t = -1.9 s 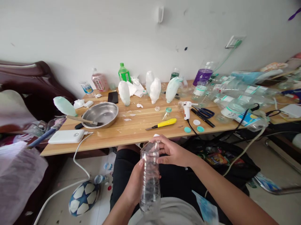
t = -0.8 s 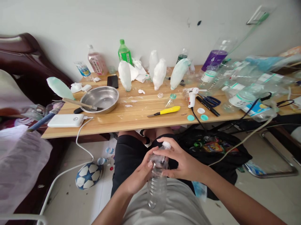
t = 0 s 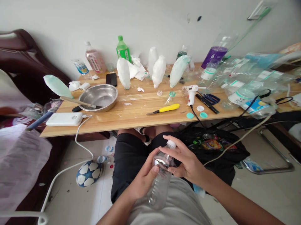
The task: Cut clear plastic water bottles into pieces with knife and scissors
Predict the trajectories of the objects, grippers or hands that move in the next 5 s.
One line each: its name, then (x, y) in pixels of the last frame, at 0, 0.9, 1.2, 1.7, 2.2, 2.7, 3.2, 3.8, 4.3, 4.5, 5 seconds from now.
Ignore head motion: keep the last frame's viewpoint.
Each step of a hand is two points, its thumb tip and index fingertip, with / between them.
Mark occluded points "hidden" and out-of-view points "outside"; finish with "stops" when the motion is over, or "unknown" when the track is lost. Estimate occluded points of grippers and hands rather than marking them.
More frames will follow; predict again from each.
clear ribbed plastic bottle body: (159, 182) (161, 183) (160, 183) (160, 186) (160, 186) (145, 160) (127, 115) (133, 112) stops
clear bottle top with white cap: (169, 149) (172, 150) (170, 152) (168, 155) (168, 157) (165, 104) (144, 90) stops
yellow utility knife: (165, 109) (165, 109) (165, 109) (165, 109) (165, 109) (165, 109) (160, 109) (159, 116) (162, 107) (153, 117) (144, 115)
left hand: (157, 167)/(159, 149) (162, 166)/(163, 149) (158, 166)/(161, 149) (156, 161)/(164, 153) (155, 163)/(165, 156) (141, 172)/(146, 150) (128, 121)/(122, 106) (137, 115)/(133, 104) (138, 115)/(132, 104) (138, 115)/(132, 104) (136, 118)/(134, 106)
right hand: (169, 170)/(162, 149) (173, 167)/(165, 150) (168, 174)/(162, 152) (171, 176)/(160, 160) (173, 182)/(159, 165) (158, 109)/(158, 100) (169, 113)/(160, 109) (162, 121)/(158, 115) (161, 113)/(159, 106) (151, 125)/(149, 114) (149, 128)/(144, 116)

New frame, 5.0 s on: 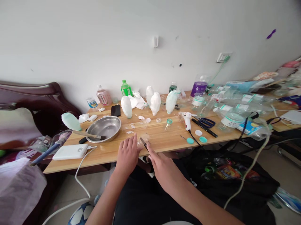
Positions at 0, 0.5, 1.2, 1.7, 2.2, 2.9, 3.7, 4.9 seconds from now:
clear ribbed plastic bottle body: (138, 143) (139, 146) (140, 146) (141, 146) (141, 147) (141, 147) (139, 141) (136, 135)
yellow utility knife: (147, 147) (148, 147) (151, 145) (151, 147) (150, 146) (155, 152) (156, 130) (160, 135)
blue-handled scissors: (205, 122) (205, 122) (205, 122) (205, 122) (205, 122) (205, 122) (205, 122) (213, 111)
right hand: (152, 158)/(147, 145) (156, 161)/(150, 147) (159, 160)/(152, 145) (160, 160)/(153, 146) (159, 158)/(152, 146) (159, 161)/(152, 149) (161, 137)/(160, 134) (210, 108)/(214, 107)

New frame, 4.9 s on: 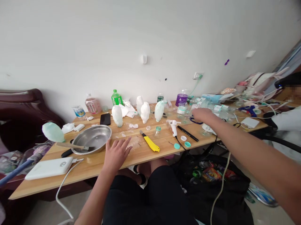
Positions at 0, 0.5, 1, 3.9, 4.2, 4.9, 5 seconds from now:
clear ribbed plastic bottle body: (128, 144) (131, 153) (131, 153) (131, 153) (134, 151) stops
blue-handled scissors: (194, 119) (195, 170) (155, 194) (170, 186) (164, 187) (150, 173) (150, 173)
right hand: (191, 117)/(194, 116) (190, 172)/(186, 172) (148, 210)/(150, 211) (164, 186)/(166, 200) (160, 189)/(158, 196) (146, 182)/(151, 182) (146, 181)/(151, 182)

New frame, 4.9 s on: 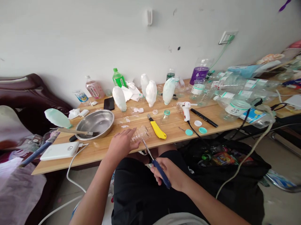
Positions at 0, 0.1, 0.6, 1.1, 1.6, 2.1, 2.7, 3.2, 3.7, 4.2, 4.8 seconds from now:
clear ribbed plastic bottle body: (135, 137) (136, 137) (135, 136) (135, 134) (133, 135) (133, 136) (133, 138) (133, 138) (134, 138) (138, 139) (140, 142)
blue-handled scissors: (155, 162) (155, 162) (161, 153) (152, 131) (145, 132) (153, 155) (155, 151) (153, 155) (150, 156) (150, 155) (154, 159)
left hand: (138, 141)/(136, 129) (138, 140)/(136, 130) (140, 140)/(137, 128) (138, 138)/(138, 127) (138, 139)/(137, 129) (138, 140)/(138, 131) (139, 141)/(139, 131) (139, 142)/(139, 132) (140, 142)/(135, 128) (143, 145)/(138, 130) (144, 146)/(140, 133)
right hand: (149, 172)/(156, 172) (149, 170)/(155, 171) (155, 156)/(157, 161) (148, 138)/(148, 134) (148, 139)/(149, 135) (146, 157)/(155, 163) (152, 155)/(155, 164) (149, 157)/(156, 168) (144, 157)/(151, 169) (143, 158)/(153, 165) (146, 163)/(156, 169)

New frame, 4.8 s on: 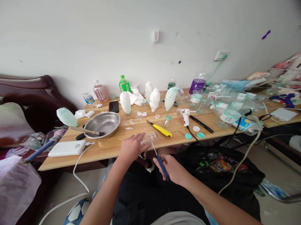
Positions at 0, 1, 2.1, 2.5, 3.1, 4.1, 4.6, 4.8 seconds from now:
clear ribbed plastic bottle body: (145, 141) (149, 144) (152, 149) (152, 152) (150, 142) (150, 137) stops
blue-handled scissors: (158, 157) (161, 161) (167, 168) (167, 170) (164, 161) (163, 157) stops
left hand: (149, 145)/(145, 134) (151, 151)/(149, 138) (152, 156)/(154, 144) (154, 159)/(155, 148) (149, 150)/(145, 135) (149, 148)/(149, 132) (151, 147)/(151, 132) (151, 147)/(151, 132)
right hand: (151, 160)/(159, 167) (155, 161)/(160, 170) (159, 172)/(169, 180) (162, 173)/(167, 179) (163, 166)/(166, 168) (164, 163)/(165, 161) stops

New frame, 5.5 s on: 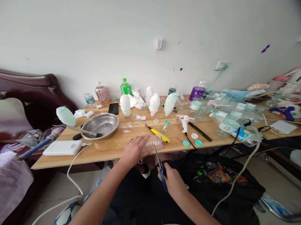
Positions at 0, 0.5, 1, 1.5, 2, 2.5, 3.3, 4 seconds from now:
left hand: (149, 151)/(150, 137) (151, 152)/(152, 139) (149, 150)/(152, 139) (152, 155)/(153, 142) (149, 153)/(151, 144) (148, 154)/(151, 145) (148, 153)/(145, 141) (149, 155)/(147, 141)
right hand: (160, 170)/(161, 173) (156, 167)/(159, 172) (157, 168)/(161, 176) (156, 166)/(159, 172) (155, 169)/(159, 177) (155, 168)/(156, 173) (155, 174)/(158, 177) (156, 175)/(157, 178)

